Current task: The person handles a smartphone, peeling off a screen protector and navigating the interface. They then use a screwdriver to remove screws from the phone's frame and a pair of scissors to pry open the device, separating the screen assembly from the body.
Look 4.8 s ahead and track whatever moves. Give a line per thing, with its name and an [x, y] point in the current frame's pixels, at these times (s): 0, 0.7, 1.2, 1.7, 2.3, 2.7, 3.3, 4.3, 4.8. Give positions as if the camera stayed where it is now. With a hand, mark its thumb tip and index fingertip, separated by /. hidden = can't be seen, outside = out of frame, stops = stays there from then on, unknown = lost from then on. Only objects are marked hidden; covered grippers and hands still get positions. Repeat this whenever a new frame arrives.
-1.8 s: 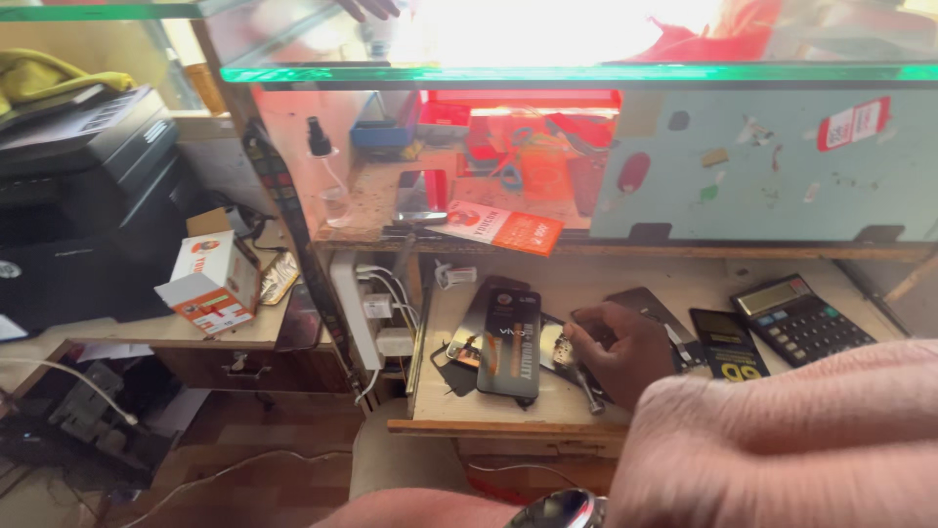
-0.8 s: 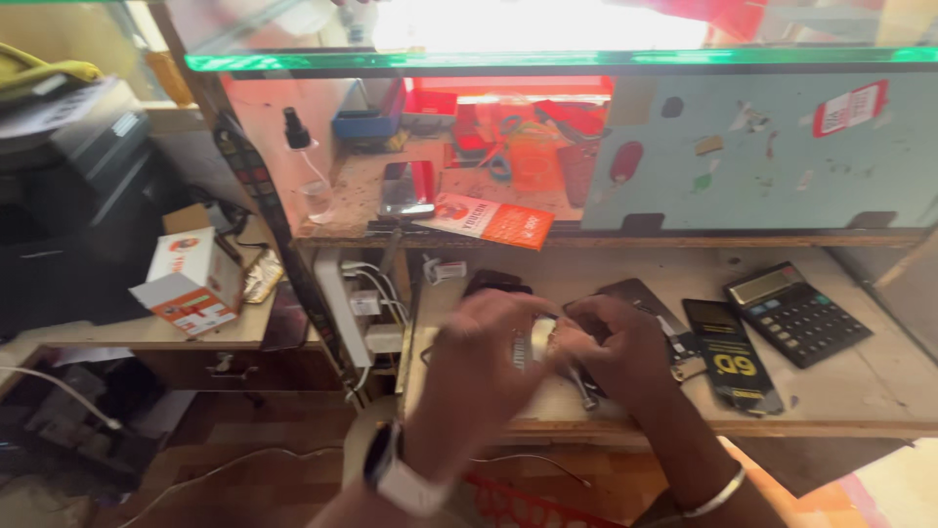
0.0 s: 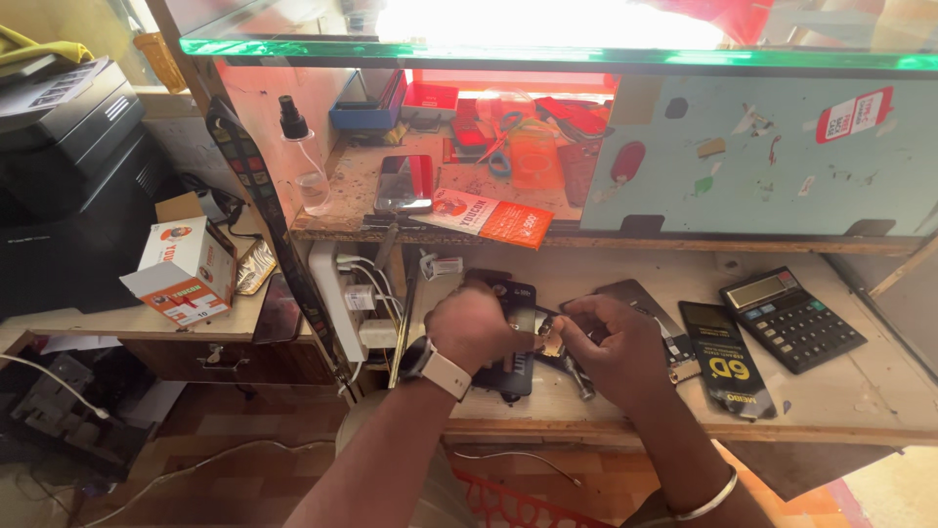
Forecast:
smartphone screen with printed film and green backing: [511, 337] [517, 332] [551, 322] [573, 316] [532, 292] [528, 318] [536, 327] stops
black and yellow 6D screen protector: [727, 361] [727, 361] [727, 361] [727, 361] [727, 361] [727, 361] [748, 359] [762, 367] [762, 367]
grey phone back panel: [646, 314] [646, 314] [646, 314] [646, 314] [646, 314] [646, 314] [664, 312] [685, 326] [685, 326]
black phone inner back cover: hidden hidden hidden hidden [611, 352] [614, 339] [619, 326] [629, 324] [629, 324]
left hand: [543, 343]/[489, 317] [506, 309]/[497, 312] [539, 299]/[533, 297] [550, 331]/[557, 318] [515, 312]/[525, 296] [506, 336]/[516, 318] [513, 342]/[524, 325] stops
right hand: [559, 325]/[567, 311] [571, 318]/[581, 311] [576, 331]/[567, 316] [596, 315]/[589, 306] [642, 345]/[651, 332] [621, 378]/[634, 352] [628, 374]/[646, 352] [605, 385]/[610, 371] [696, 452]/[704, 415]

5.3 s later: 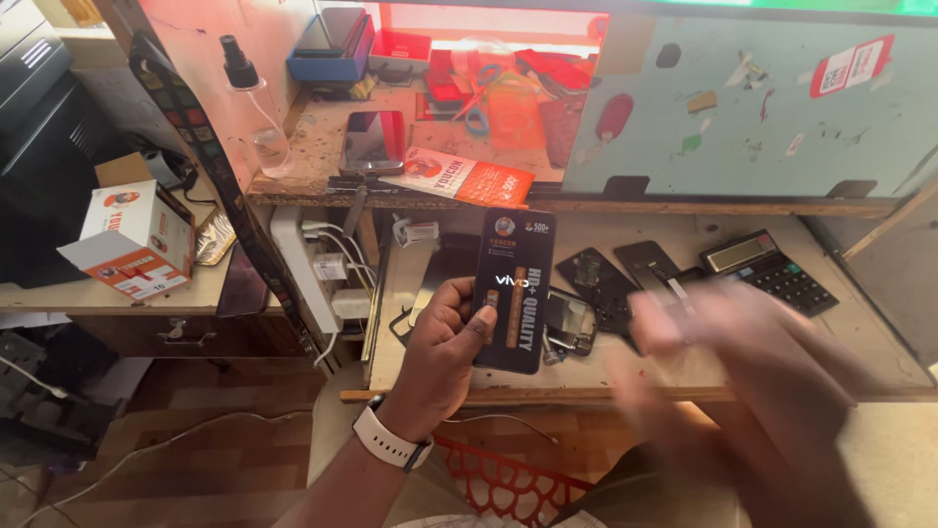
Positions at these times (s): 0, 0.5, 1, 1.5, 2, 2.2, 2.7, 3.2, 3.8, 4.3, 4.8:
smartphone screen with printed film and green backing: [511, 290] [526, 304] [531, 309] [543, 314] [573, 310] [574, 308] [569, 306] [570, 309] [540, 313] [540, 312] [543, 319]
orange and white Youcon packet: [465, 177] [465, 177] [465, 177] [465, 177] [465, 177] [468, 173] [464, 165] [453, 160] stops
left hand: [492, 309]/[498, 287] [509, 320]/[512, 298] [512, 326]/[519, 303] [519, 329]/[540, 301] [517, 285]/[487, 247] [487, 178]/[486, 183] [517, 218]/[468, 195] [572, 268]/[506, 210] [525, 332]/[530, 306] [523, 332]/[528, 305] [520, 343]/[529, 306]
right hand: [617, 315]/[636, 278] [553, 320]/[548, 289] [556, 335]/[552, 288] [562, 325]/[552, 292] [596, 311]/[589, 290] [597, 309]/[591, 290] [592, 309]/[586, 288] [591, 309]/[586, 286] [580, 318]/[564, 293] [575, 325]/[563, 298] [580, 335]/[568, 303]

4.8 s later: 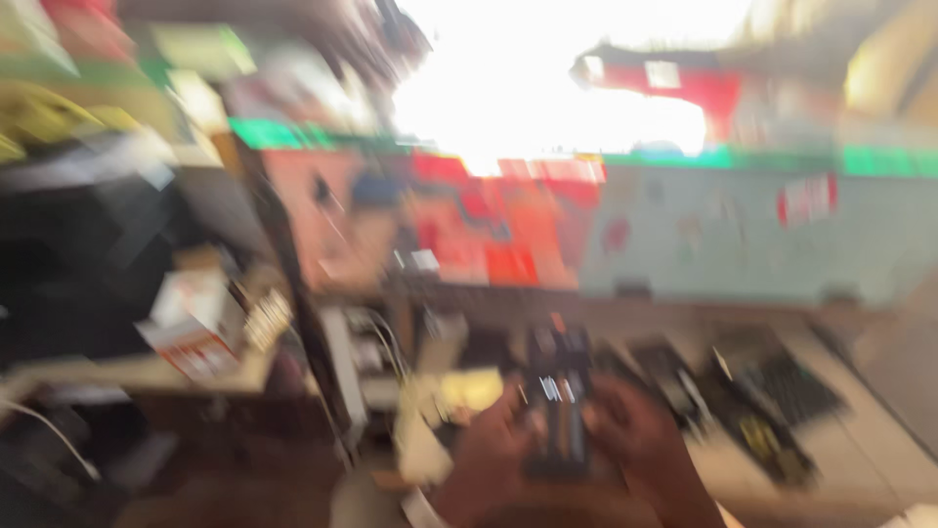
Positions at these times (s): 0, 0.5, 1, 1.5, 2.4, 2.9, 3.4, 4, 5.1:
smartphone screen with printed film and green backing: [558, 400] [549, 394] [552, 392] [553, 392] [544, 374] [545, 371] [539, 370] stops
left hand: [538, 420]/[546, 387] [532, 417]/[545, 379] [546, 449]/[548, 370] [561, 464]/[531, 346] [556, 452]/[504, 342] [560, 447]/[499, 339] [564, 444]/[496, 339] stops
right hand: [592, 417]/[581, 388] [580, 407]/[572, 382] [586, 403]/[578, 378] [587, 401]/[577, 379] [572, 483]/[561, 399] [554, 465]/[575, 361] [546, 456]/[588, 347] [531, 444]/[581, 332] [531, 451]/[560, 380]

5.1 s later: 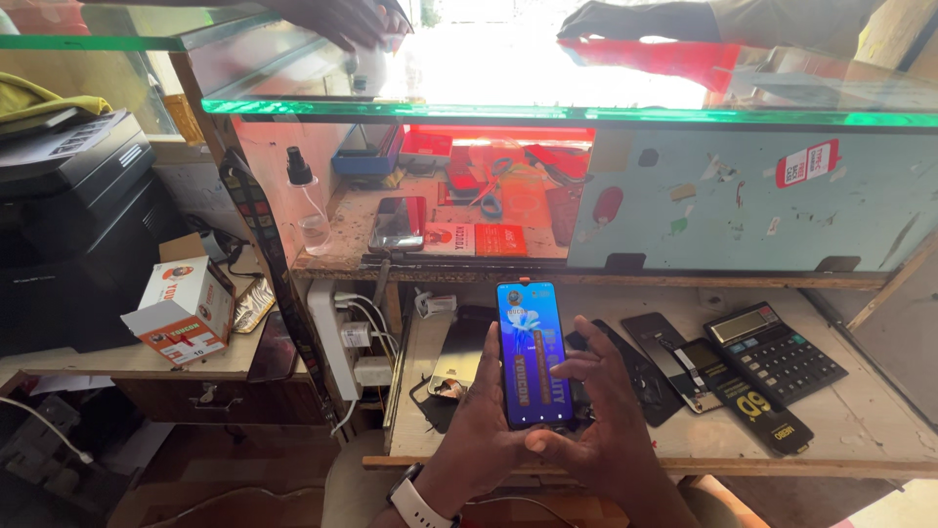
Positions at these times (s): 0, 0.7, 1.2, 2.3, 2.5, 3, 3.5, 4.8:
left hand: [558, 430]/[489, 327] [551, 433]/[488, 327] [543, 433]/[489, 331] [543, 426]/[488, 324] [539, 432]/[484, 330] [544, 423]/[486, 324] [545, 428]/[488, 326] [544, 420]/[485, 325]
right hand: [528, 445]/[559, 368] [533, 454]/[559, 366] [534, 461]/[555, 372] [539, 460]/[566, 415] [539, 476]/[557, 411] [541, 460]/[558, 387] [532, 469]/[544, 358] [538, 432]/[565, 379]

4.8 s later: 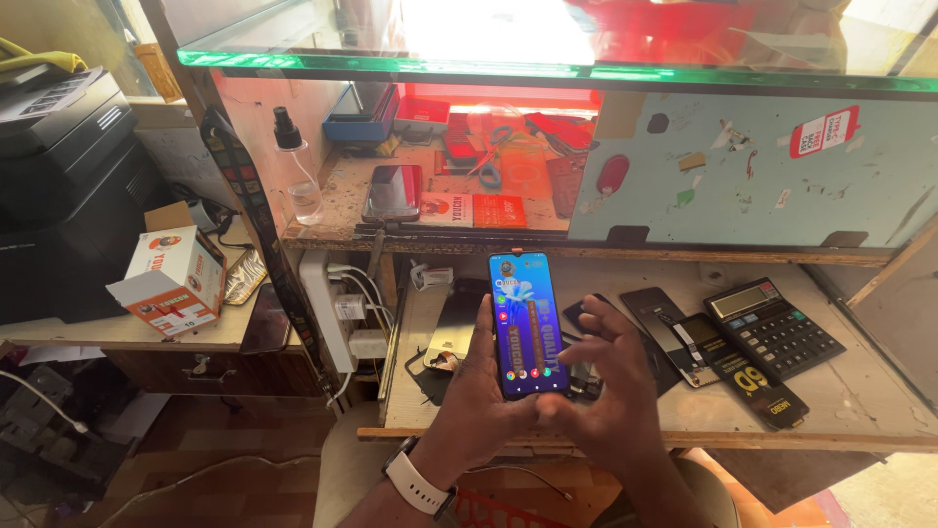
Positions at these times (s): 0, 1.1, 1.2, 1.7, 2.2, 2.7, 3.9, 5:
smartphone screen with printed film and green backing: [528, 326] [528, 329] [529, 330] [530, 330] [533, 329] [482, 337] [504, 350] [487, 333]
silver phone battery with yellow edges: hidden hidden hidden hidden hidden [503, 346] [518, 358] [604, 361]
left hand: [543, 394]/[482, 297] [539, 404]/[485, 299] [543, 403]/[484, 299] [554, 407]/[481, 300] [538, 408]/[486, 296] [481, 329]/[521, 339] [502, 336]/[541, 358] [482, 327]/[522, 333]
right hand: [536, 406]/[565, 353] [518, 462]/[524, 357] [530, 445]/[538, 346] [538, 417]/[557, 330] [557, 361]/[554, 326] [531, 359]/[535, 331] [539, 354]/[543, 346] [620, 347]/[630, 335]

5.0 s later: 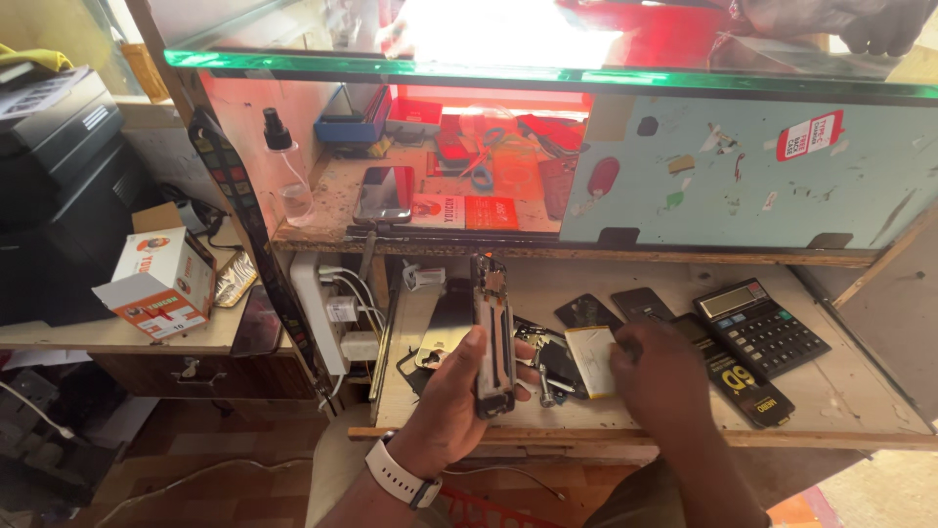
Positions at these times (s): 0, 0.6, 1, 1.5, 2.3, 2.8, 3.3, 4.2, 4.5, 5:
smartphone screen with printed film and green backing: [478, 334] [506, 343] [476, 328] [484, 326] [473, 347] [479, 353] [450, 334] [476, 341] [480, 350] [455, 327]
smartphone metal body frame: [494, 336] [512, 343] [491, 337] [496, 333] [498, 355] [500, 360] [477, 332] [554, 273] [606, 278] [555, 334]
left hand: [473, 328]/[514, 334] [508, 345]/[539, 330] [484, 336]/[518, 331] [482, 339]/[517, 336] [510, 370]/[525, 356] [513, 378]/[527, 368] [436, 316]/[503, 323] [458, 323]/[490, 319] [471, 317]/[494, 324] [456, 319]/[465, 312]
right hand: [611, 346]/[621, 334] [525, 343]/[523, 346] [520, 330]/[513, 333] [524, 373]/[527, 369] [493, 317]/[495, 288] [501, 328]/[493, 287] [492, 390]/[540, 347] [560, 346]/[616, 297] [617, 340]/[675, 301] [579, 393]/[618, 349]

